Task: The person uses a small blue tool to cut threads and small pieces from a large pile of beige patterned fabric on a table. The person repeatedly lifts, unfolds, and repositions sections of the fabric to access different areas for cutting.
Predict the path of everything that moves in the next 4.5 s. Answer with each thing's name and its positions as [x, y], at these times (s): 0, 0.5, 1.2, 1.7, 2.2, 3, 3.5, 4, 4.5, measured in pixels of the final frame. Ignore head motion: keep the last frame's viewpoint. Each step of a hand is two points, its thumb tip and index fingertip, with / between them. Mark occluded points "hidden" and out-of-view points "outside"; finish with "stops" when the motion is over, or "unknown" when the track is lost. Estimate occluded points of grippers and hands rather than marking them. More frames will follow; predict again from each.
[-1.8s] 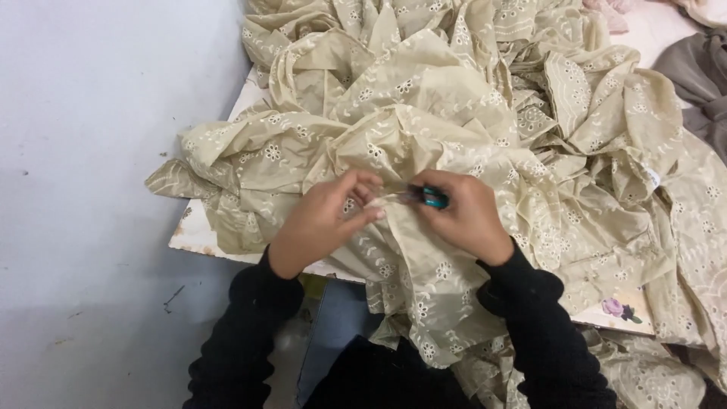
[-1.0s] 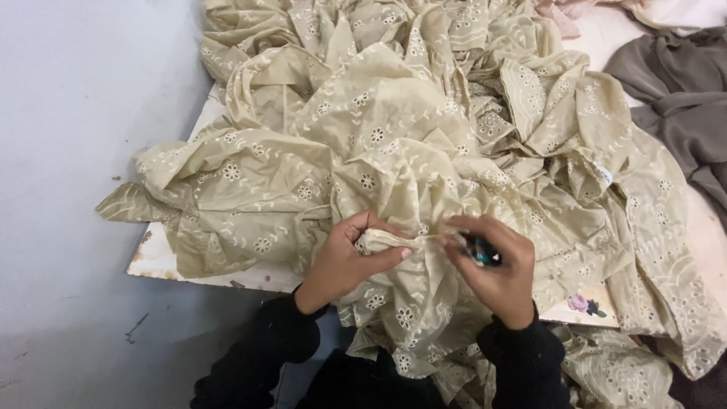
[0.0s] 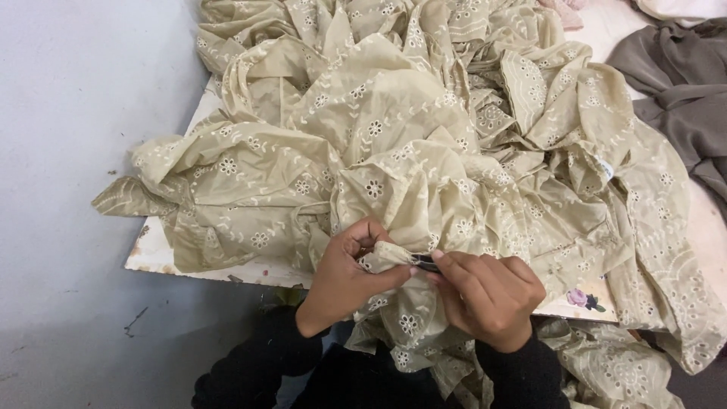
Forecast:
blue thread snips: [429, 262] [421, 265] [452, 303] [477, 281] [446, 273] [473, 282] [503, 305] [527, 306] [461, 298]
left hand: [414, 269]/[392, 256] [414, 270]/[396, 259] [415, 273]/[390, 259] [418, 279]/[394, 254] [413, 271]/[394, 250] [414, 276]/[382, 258] [420, 277]/[410, 280] [394, 286]/[402, 299] [395, 294]/[402, 303]
right hand: [430, 269]/[437, 255] [430, 268]/[432, 254] [430, 296]/[450, 277] [451, 268]/[444, 266] [438, 277]/[450, 265] [444, 278]/[449, 271] [485, 293]/[472, 291] [496, 295]/[494, 295] [445, 297]/[461, 292]

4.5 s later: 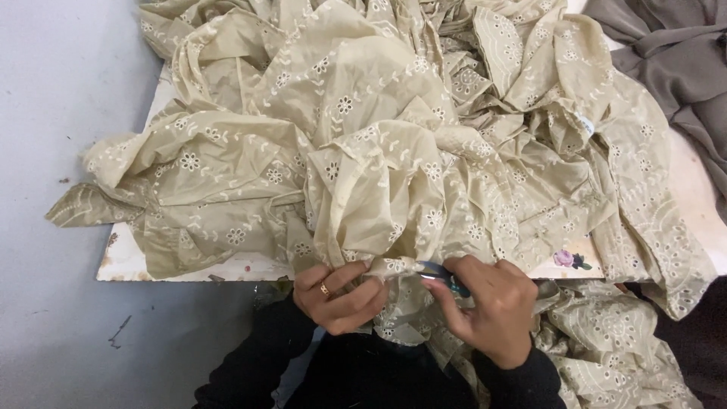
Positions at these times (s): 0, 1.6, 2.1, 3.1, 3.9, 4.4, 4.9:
blue thread snips: [443, 276] hidden [437, 223] [435, 233] [463, 221] [549, 218] [668, 47]
beige embroidered garment: [383, 195] [443, 195] [434, 189] [432, 194] [428, 196] [428, 218] [417, 246]
left hand: [374, 281]/[383, 289] [381, 272]/[368, 202] [375, 172]/[366, 171] [317, 141]/[325, 147] [355, 234]/[337, 210] [339, 277]/[357, 278] [290, 281]/[322, 269]
right hand: [426, 277]/[443, 270] [647, 206]/[654, 172] [411, 225]/[412, 211] [407, 231]/[412, 220] [441, 221]/[463, 205] [539, 207]/[543, 198] [654, 3]/outside

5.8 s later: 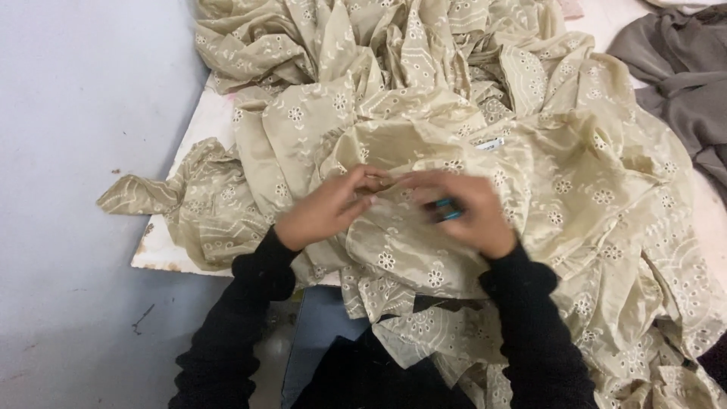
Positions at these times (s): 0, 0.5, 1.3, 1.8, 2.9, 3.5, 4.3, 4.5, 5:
blue thread snips: [444, 209] [477, 242] [447, 245] [440, 252] [439, 276] [588, 305] [437, 242] [446, 245] [429, 284]
beige embroidered garment: [483, 187] [482, 198] [495, 203] [494, 207] [498, 214] [493, 232] [494, 222] [498, 218] [491, 214]
left hand: [370, 204]/[381, 181] [385, 260]/[358, 222] [390, 265]/[397, 261] [380, 263]/[413, 230] [389, 254]/[377, 231] outside/[428, 403] [381, 278]/[379, 247] [377, 273]/[382, 241] [378, 276]/[381, 266]
right hand: [420, 193]/[416, 175] [461, 224]/[447, 227] [421, 232]/[422, 237] [414, 253]/[431, 244] [410, 272]/[412, 261] [554, 268]/[554, 278] [414, 252]/[401, 233] [416, 240]/[408, 231] [416, 265]/[396, 254]

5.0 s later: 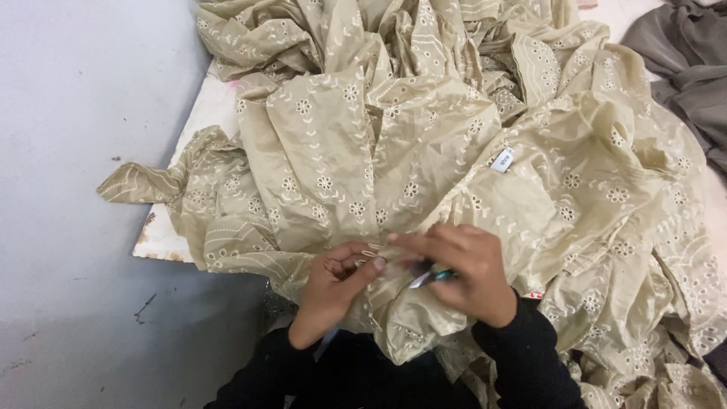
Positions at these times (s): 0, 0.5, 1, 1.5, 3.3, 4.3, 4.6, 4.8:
blue thread snips: [435, 275] [497, 271] [443, 265] [443, 265] hidden [469, 208] [440, 238] [438, 245]
beige embroidered garment: [500, 204] [495, 211] [497, 212] [494, 212] [505, 212] [526, 214] [521, 221] [517, 220]
left hand: [383, 266]/[386, 256] [399, 277]/[403, 264] [387, 268]/[393, 258] [395, 279]/[397, 266] [258, 165]/[269, 159] [358, 220]/[356, 213] [391, 238]/[388, 229] [386, 231]/[385, 216]
right hand: [422, 256]/[402, 245] [463, 277]/[462, 269] [434, 268]/[439, 249] [420, 271]/[423, 246] unknown

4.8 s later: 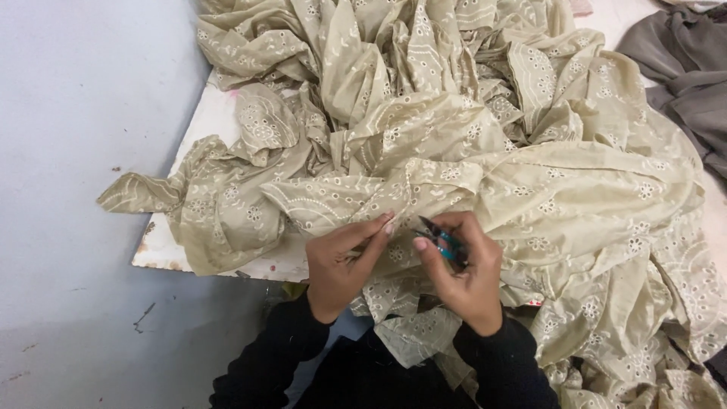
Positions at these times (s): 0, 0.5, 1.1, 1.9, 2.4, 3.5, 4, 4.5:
blue thread snips: [444, 242] [443, 251] [450, 249] [460, 224] [521, 159] hidden hidden hidden
beige embroidered garment: [523, 216] [516, 214] [521, 212] [521, 212] [497, 211] hidden [485, 255] [506, 171]
left hand: [393, 228]/[391, 214] [393, 235]/[408, 225] [396, 238]/[399, 223] [281, 191]/[287, 181] [366, 232]/[371, 203] unknown
right hand: [414, 238]/[425, 222] [417, 247]/[428, 245] [425, 243]/[430, 244] [428, 212]/[429, 215] [477, 142]/[481, 149] unknown

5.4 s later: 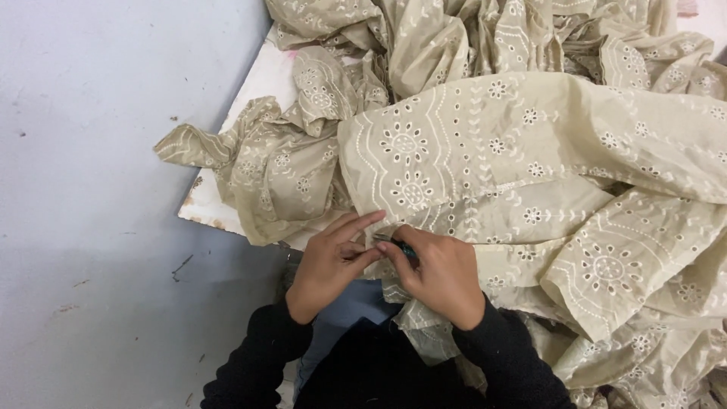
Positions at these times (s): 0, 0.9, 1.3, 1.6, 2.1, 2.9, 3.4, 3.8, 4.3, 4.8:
blue thread snips: [399, 248] [409, 251] [427, 258] [522, 335] [549, 328] [548, 262] [535, 245] [535, 249] hidden hidden
beige embroidered garment: [557, 187] [561, 192] [545, 178] [502, 198] [501, 210] [542, 214] [546, 213] [550, 215] [533, 241] hidden
left hand: [385, 254]/[383, 215] [401, 257]/[393, 225] [290, 183]/[279, 161] [114, 135]/[110, 158] [198, 203]/[184, 155] [518, 234]/[513, 229] [522, 228]/[516, 223] [521, 239]/[516, 226] [337, 243]/[344, 228] [370, 49]/outside
right hand: [382, 248]/[394, 248] [389, 246]/[396, 254] [404, 262]/[414, 248] [477, 346]/[484, 315] [509, 323]/[517, 303] [537, 261]/[546, 253] [530, 250]/[539, 247] [532, 248]/[545, 246] outside unknown

